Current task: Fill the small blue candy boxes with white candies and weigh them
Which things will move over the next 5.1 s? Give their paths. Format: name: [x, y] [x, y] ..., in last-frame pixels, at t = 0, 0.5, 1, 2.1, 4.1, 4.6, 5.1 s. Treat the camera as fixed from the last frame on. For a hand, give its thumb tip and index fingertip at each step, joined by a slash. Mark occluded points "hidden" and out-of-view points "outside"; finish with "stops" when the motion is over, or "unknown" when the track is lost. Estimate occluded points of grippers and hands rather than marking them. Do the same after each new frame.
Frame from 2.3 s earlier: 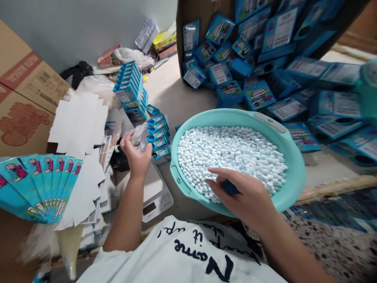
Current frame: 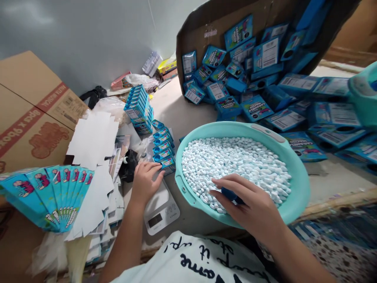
dark blue plastic lids: [231, 196] [229, 196] [229, 195] [239, 195] hidden hidden [252, 201]
small blue candy box: [158, 125] [158, 125] [158, 125] [161, 127] [181, 115] stops
turquoise printed card sleeve: [27, 201] [27, 201] [27, 201] hidden [15, 200] outside [42, 155]
left hand: [162, 171]/[163, 168] [165, 176]/[163, 166] [161, 167]/[159, 160] [155, 129]/[165, 125] [48, 202]/[52, 209] [30, 196]/[32, 205] [72, 164]/[72, 162]

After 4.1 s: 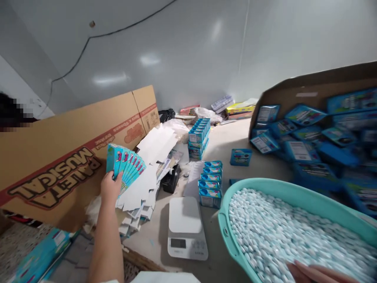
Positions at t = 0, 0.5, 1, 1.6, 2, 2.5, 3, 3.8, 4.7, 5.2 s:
bunch of three blue candy boxes: [211, 171] [211, 171] [211, 171] [211, 171] [211, 171] [212, 171] [214, 172] [200, 158] [199, 162] [200, 162]
turquoise printed card sleeve: [113, 160] [103, 156] [147, 145] [178, 170] [196, 185] stops
left hand: [120, 171]/[119, 177] [117, 162]/[113, 168] [151, 156]/[147, 155] unknown

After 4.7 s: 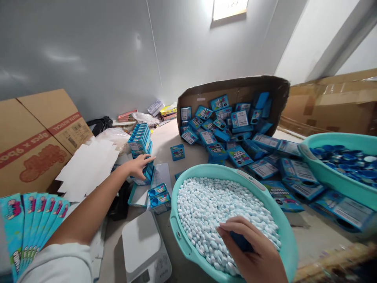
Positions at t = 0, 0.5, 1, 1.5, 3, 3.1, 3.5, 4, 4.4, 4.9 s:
dark blue plastic lids: [242, 241] [237, 235] [244, 239] outside hidden hidden hidden hidden hidden hidden
small blue candy box: [177, 152] [177, 152] [177, 152] [177, 152] [177, 152] [177, 152] [174, 154] [164, 150] [139, 180] [131, 180]
bunch of three blue candy boxes: [145, 169] [145, 168] [149, 167] [147, 168] [150, 168] [150, 168] [149, 167] [148, 169] [128, 177] [138, 169]
left hand: [143, 179]/[155, 158] [154, 174]/[136, 159] [150, 174]/[141, 161] [153, 171]/[137, 162] [155, 175]/[144, 163] [156, 175]/[144, 163] [158, 174]/[142, 161] [155, 177]/[138, 162] [141, 189]/[130, 169] [142, 187]/[140, 178]
right hand: [221, 227]/[220, 230] [220, 224]/[218, 225] [222, 219]/[222, 222] outside [146, 162]/[150, 160] [148, 164]/[151, 161] [163, 152]/[164, 148] [165, 153]/[161, 143] [129, 165]/[130, 163] [136, 180]/[127, 168]

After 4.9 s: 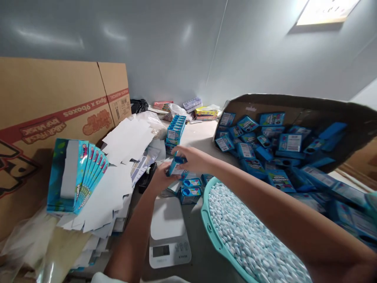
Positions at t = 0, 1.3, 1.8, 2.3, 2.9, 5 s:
small blue candy box: [175, 166] [175, 170] [175, 170] [178, 168] [180, 169] [213, 143]
bunch of three blue candy boxes: [181, 158] [181, 159] [181, 159] [183, 158] [183, 159] [212, 137]
pair of blue candy boxes: [191, 189] [186, 192] [177, 181] [177, 179] [180, 181] [210, 154]
turquoise printed card sleeve: hidden [172, 184] [169, 181] [171, 175] [173, 175] hidden
left hand: [179, 175]/[177, 167] [169, 183]/[166, 181] [171, 187]/[172, 183] [176, 189]/[173, 182] [177, 191]/[173, 177] [207, 163]/[203, 155]
right hand: [178, 166]/[171, 153] [193, 198]/[181, 182] [183, 188]/[174, 166] [179, 185]/[173, 171] [179, 188]/[175, 177] [207, 144]/[208, 146]

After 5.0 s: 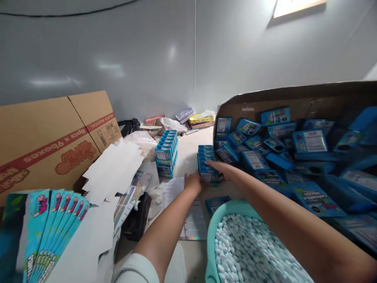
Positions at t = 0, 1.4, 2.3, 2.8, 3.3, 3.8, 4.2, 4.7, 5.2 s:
small blue candy box: [207, 159] [181, 160] [188, 155] [160, 128] stops
bunch of three blue candy boxes: [206, 150] [182, 152] [190, 146] [164, 121] stops
pair of blue candy boxes: [208, 171] [181, 171] [186, 165] [158, 136] stops
teal basin of white candies: [265, 255] [265, 255] [265, 255] [265, 255] [265, 255] [265, 255] [265, 255] [265, 255] outside
left hand: [207, 182]/[201, 173] [191, 179]/[174, 172] [194, 177]/[173, 159] [169, 144]/[148, 131] [160, 153]/[139, 137] [114, 273]/[119, 260] [37, 249]/[30, 253] [192, 216]/[190, 208] [222, 229]/[220, 220]

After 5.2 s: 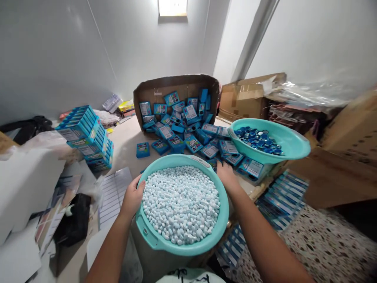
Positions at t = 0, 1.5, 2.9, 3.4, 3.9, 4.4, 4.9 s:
teal basin of white candies: [181, 204] [170, 208] stops
small blue candy box: hidden [151, 177] [154, 185] [152, 186] [152, 185] [154, 187] [151, 186]
left hand: [146, 180]/[147, 176] [153, 184]/[144, 180] [155, 191]/[154, 188] [155, 191]/[154, 185] [155, 190]/[154, 185] [158, 192]/[156, 183] [156, 191]/[151, 186]

